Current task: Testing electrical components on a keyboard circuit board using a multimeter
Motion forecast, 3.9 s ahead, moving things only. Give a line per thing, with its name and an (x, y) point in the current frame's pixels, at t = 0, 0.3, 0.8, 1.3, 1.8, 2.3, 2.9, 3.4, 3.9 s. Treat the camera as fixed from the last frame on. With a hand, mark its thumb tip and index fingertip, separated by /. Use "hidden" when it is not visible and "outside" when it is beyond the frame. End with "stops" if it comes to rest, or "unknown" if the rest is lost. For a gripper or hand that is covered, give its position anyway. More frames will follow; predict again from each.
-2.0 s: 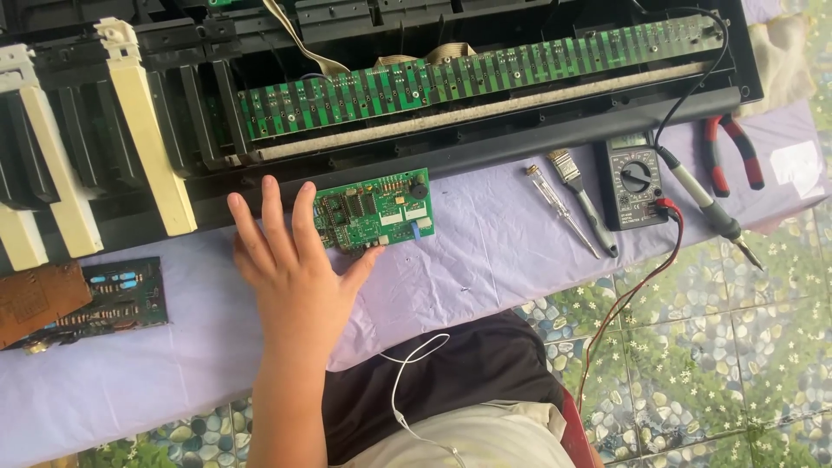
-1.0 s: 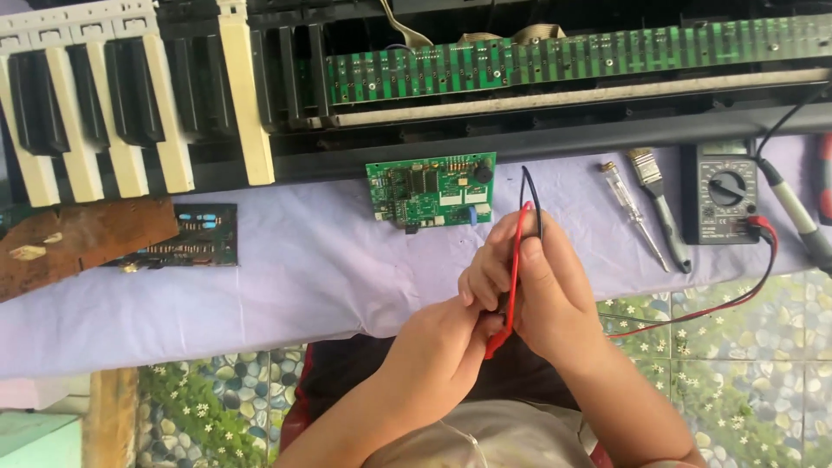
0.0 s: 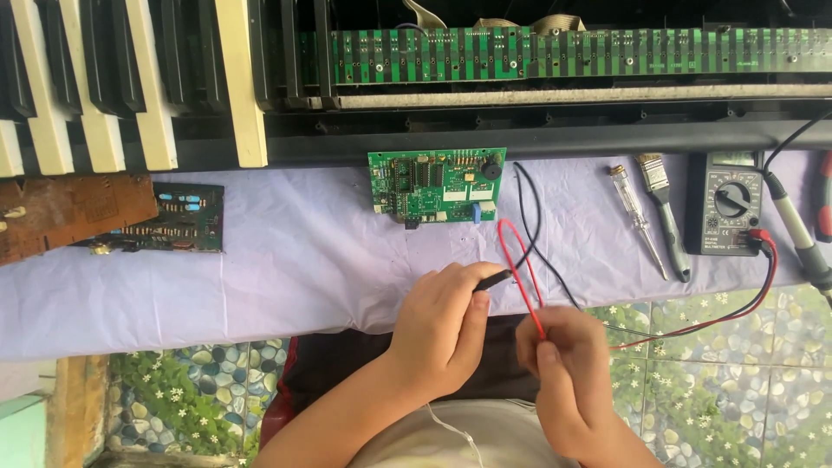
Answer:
red multimeter probe: (543, 341) (525, 333) (485, 297) (510, 328) (528, 308) (749, 338) (670, 290) (536, 180) (487, 120)
black multimeter probe: (484, 283) (517, 306) (507, 289) (513, 337) (504, 318) (432, 327) (356, 298) (356, 243) (346, 221)
left hand: (481, 297)/(495, 270) (528, 370)/(519, 283) (493, 317)/(514, 308) (512, 349)/(538, 345) (521, 339)/(515, 328) (445, 333)/(439, 316) (403, 297)/(376, 279) (386, 241)/(385, 205) (379, 218)/(366, 199)
right hand: (540, 356)/(528, 320) (523, 331)/(544, 313) (530, 370)/(521, 338) (522, 325)/(487, 320) (520, 315)/(508, 303) (818, 352)/(742, 327) (739, 242)/(648, 262) (520, 212)/(510, 197) (466, 138)/(461, 136)

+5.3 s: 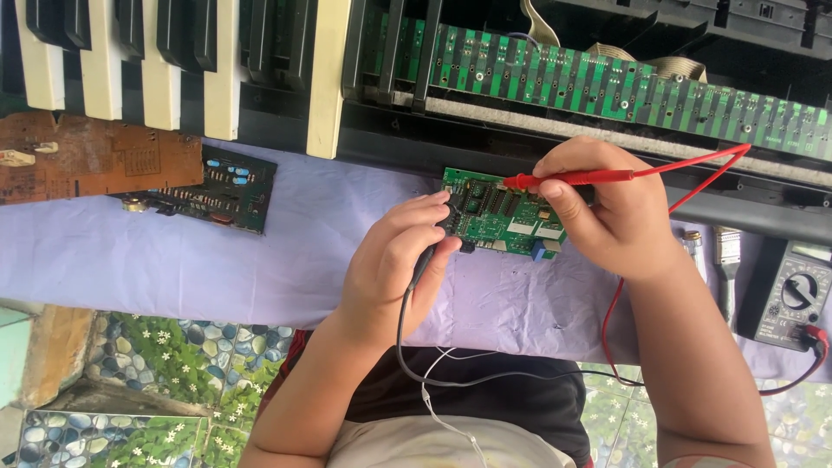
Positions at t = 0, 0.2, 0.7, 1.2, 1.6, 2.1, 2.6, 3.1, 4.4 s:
red multimeter probe: (572, 178) (571, 180) (568, 183) (567, 184) (563, 185) (561, 185) (560, 184) (560, 184) (566, 216)
black multimeter probe: (429, 248) (432, 252) (437, 258) (454, 250) (447, 267) stops
left hand: (456, 243)/(438, 233) (460, 244)/(441, 232) (465, 249)/(449, 234) (478, 249)/(473, 247) (468, 251)/(458, 243) (463, 250)/(455, 241) (464, 250)/(455, 240) (463, 249)/(456, 240) (471, 251)/(466, 232)
right hand: (538, 189)/(544, 174) (537, 190)/(544, 175) (535, 192)/(540, 175) (532, 194)/(540, 176) (531, 196)/(537, 179) (528, 197)/(537, 180) (528, 196)/(535, 181) (530, 195)/(537, 180) (539, 201)/(534, 198)

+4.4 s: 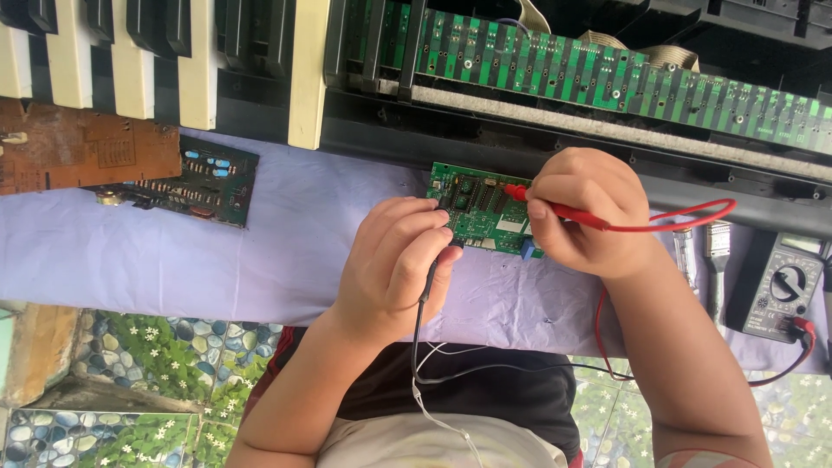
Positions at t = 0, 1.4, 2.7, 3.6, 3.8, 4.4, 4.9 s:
red multimeter probe: (559, 209) (583, 194) (595, 186) (606, 178) (605, 181) (596, 179) (596, 176)
right hand: (531, 194)/(527, 191) (562, 175)/(551, 178) (578, 166)/(566, 179) (586, 163)/(573, 179) (582, 165)/(580, 174) (572, 161)/(573, 174) (572, 157)/(574, 171)

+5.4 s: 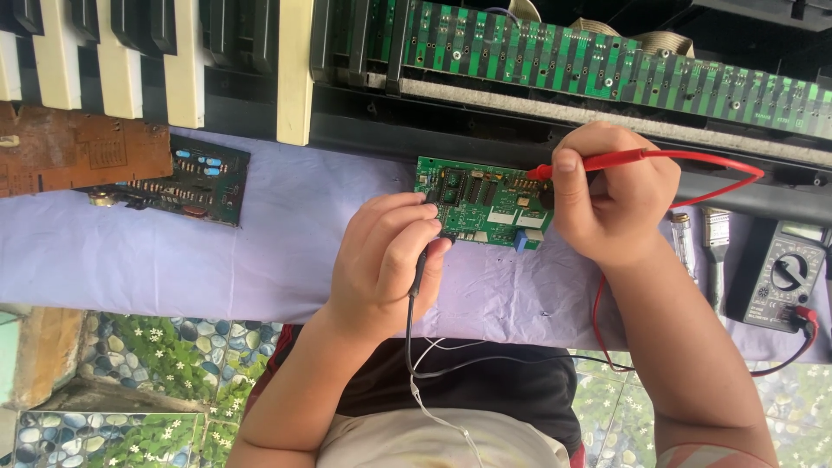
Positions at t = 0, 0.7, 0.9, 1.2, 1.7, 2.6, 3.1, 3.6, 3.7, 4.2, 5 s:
red multimeter probe: (589, 164) (587, 167) (586, 167) (586, 175) (576, 184) (597, 167) (584, 167) (582, 165) (584, 165) (587, 173) (578, 173)
black multimeter probe: (421, 257) (419, 255) (418, 254) (417, 254) (415, 255) (408, 248) (401, 239) stops
left hand: (444, 237)/(435, 225) (441, 236)/(434, 222) (440, 237)/(432, 223) (440, 237)/(432, 222) (440, 236)/(438, 216) (433, 234)/(427, 213) (423, 223)/(416, 208) stops
right hand: (561, 151)/(564, 165) (558, 152)/(563, 165) (557, 152)/(562, 166) (558, 159)/(564, 172) (553, 157)/(546, 179) (578, 148)/(564, 171) (563, 147)/(554, 172) (557, 146)/(553, 169) (558, 146)/(554, 169) (564, 148)/(555, 176) (553, 147)/(550, 173)

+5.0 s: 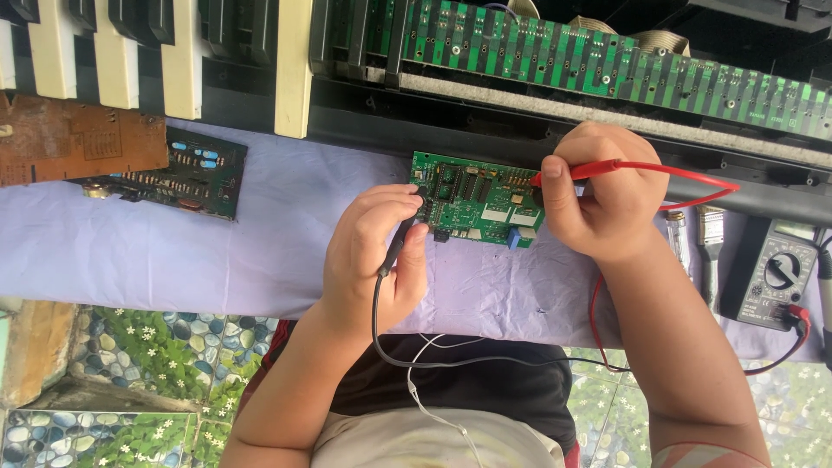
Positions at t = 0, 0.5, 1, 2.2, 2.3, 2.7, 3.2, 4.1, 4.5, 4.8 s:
red multimeter probe: (578, 172) (577, 172) (577, 173) (576, 174) (576, 173) (583, 168) (577, 170) (567, 179) (569, 177) (596, 176)
right hand: (553, 145)/(550, 171) (555, 145)/(549, 170) (554, 148)/(548, 172) (552, 151)/(547, 175) (553, 150)/(546, 175) (562, 144)/(553, 174) (555, 144)/(549, 174) (540, 154)/(537, 177) (544, 153)/(540, 176) (562, 160)/(570, 174)

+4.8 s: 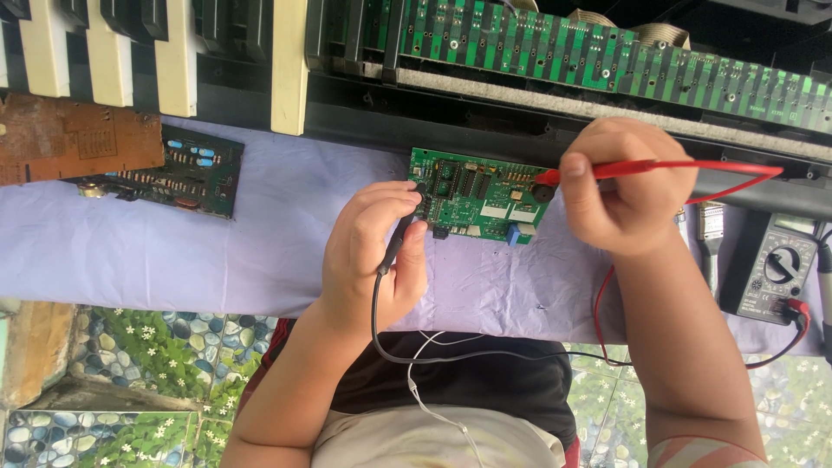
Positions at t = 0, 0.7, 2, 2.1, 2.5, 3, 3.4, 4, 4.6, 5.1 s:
red multimeter probe: (598, 172) (598, 161) (592, 182) (592, 180) (594, 179) (592, 182) (587, 185) (560, 190) (566, 198) (533, 202)
left hand: (424, 222)/(410, 204) (425, 222)/(412, 203) (422, 220)/(410, 201) (424, 220)/(410, 200) (423, 221)/(411, 203) (424, 221)/(410, 202) (421, 219)/(408, 201) (409, 217)/(386, 196) (416, 219)/(398, 193) (423, 224)/(405, 204)
right hand: (564, 155)/(572, 169) (570, 145)/(579, 167) (565, 171)/(574, 182) (559, 172)/(570, 190) (560, 164)/(569, 179) (557, 169)/(572, 185) (550, 168)/(570, 184) (531, 183)/(544, 186) (524, 201)/(538, 200) (502, 222)/(500, 202)

